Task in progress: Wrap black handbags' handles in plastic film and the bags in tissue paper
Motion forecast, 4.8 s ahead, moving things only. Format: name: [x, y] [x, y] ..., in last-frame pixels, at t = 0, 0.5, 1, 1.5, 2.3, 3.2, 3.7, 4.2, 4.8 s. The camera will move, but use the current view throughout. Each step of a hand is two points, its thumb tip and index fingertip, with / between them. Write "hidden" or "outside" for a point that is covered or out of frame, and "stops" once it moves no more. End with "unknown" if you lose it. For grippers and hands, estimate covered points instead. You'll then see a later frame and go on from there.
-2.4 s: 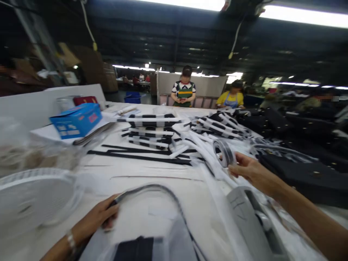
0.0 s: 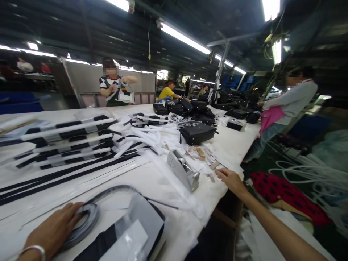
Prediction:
bunch of brown cardboard strips: hidden [212, 164] [212, 160] [155, 190] [152, 191] [146, 188] stops
single brown cardboard strip: hidden hidden hidden hidden hidden hidden hidden [110, 194] [87, 224]
right hand: [217, 171]/[215, 174] [216, 167]/[211, 167] [216, 161]/[214, 160] [166, 170]/[162, 165] [156, 196]/[147, 184] [139, 185]/[137, 182] [126, 215]/[116, 204] [105, 199]/[111, 196] [76, 232]/[82, 230]

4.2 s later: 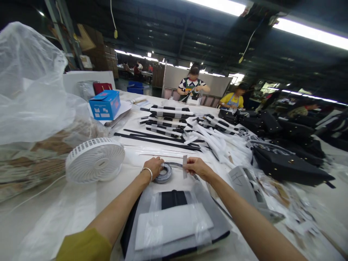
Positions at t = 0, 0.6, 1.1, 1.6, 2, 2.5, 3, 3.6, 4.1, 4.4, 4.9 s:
single brown cardboard strip: [185, 167] [171, 176] [163, 168] [163, 167] [163, 166] [163, 165] hidden hidden hidden hidden hidden
right hand: [182, 168]/[185, 168] [165, 176]/[168, 177] [165, 170]/[164, 173] [160, 167]/[157, 165] [165, 168]/[164, 166] [166, 167]/[165, 161] [164, 172]/[164, 165] [163, 165]/[166, 165] [165, 168]/[166, 166] [161, 164]/[163, 163] [161, 161]/[162, 161]

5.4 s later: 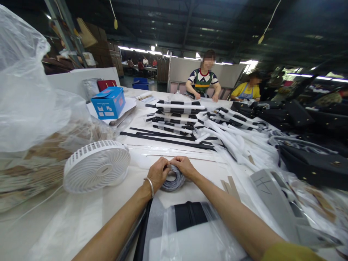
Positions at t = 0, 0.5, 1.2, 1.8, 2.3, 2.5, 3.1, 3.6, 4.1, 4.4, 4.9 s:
black handbag wrapped in tissue paper: [190, 232] [190, 232] [192, 236] [193, 238] [193, 241] [196, 242] [197, 234] [198, 236] [195, 247] [192, 249] [187, 244]
coiled strap in plastic film: [172, 178] [171, 180] [171, 176] [176, 176] [179, 175] [181, 175] [179, 174] [180, 174] [178, 175] [177, 176] [175, 176]
left hand: [169, 168]/[169, 169] [169, 167]/[167, 166] [175, 168]/[174, 169] [178, 175]/[178, 171] [180, 176]/[180, 174] [182, 176]/[181, 174] [186, 175]/[181, 173] [186, 175]/[181, 172] [180, 175]/[180, 173] stops
right hand: [171, 162]/[171, 166] [168, 173]/[170, 170] [176, 172]/[171, 173] [179, 174]/[181, 170] [189, 172]/[188, 167] [241, 175]/[237, 172] [326, 222]/[316, 227] [345, 252]/[339, 253] [289, 220]/[279, 217] [181, 177]/[181, 179] [180, 171]/[178, 172]

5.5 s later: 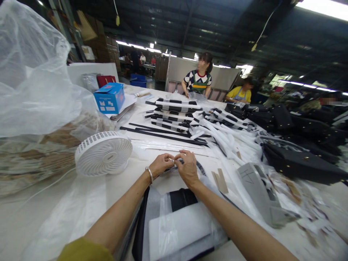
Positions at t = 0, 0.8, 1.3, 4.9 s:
black handbag wrapped in tissue paper: [184, 220] [187, 217] [187, 217] [192, 217]
coiled strap in plastic film: [173, 165] [172, 168] [174, 167] [174, 175]
left hand: [175, 164]/[175, 160] [165, 152]/[162, 144] [174, 168]/[176, 158] [144, 215]/[144, 197]
right hand: [177, 160]/[175, 159] [177, 158]/[174, 144] [276, 185]/[267, 176] unknown

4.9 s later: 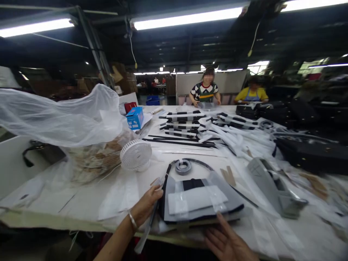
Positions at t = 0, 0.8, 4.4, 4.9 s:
black handbag wrapped in tissue paper: [198, 197] [204, 189] [183, 110] [182, 112]
left hand: [163, 189]/[164, 184] [174, 188]/[180, 188] unknown

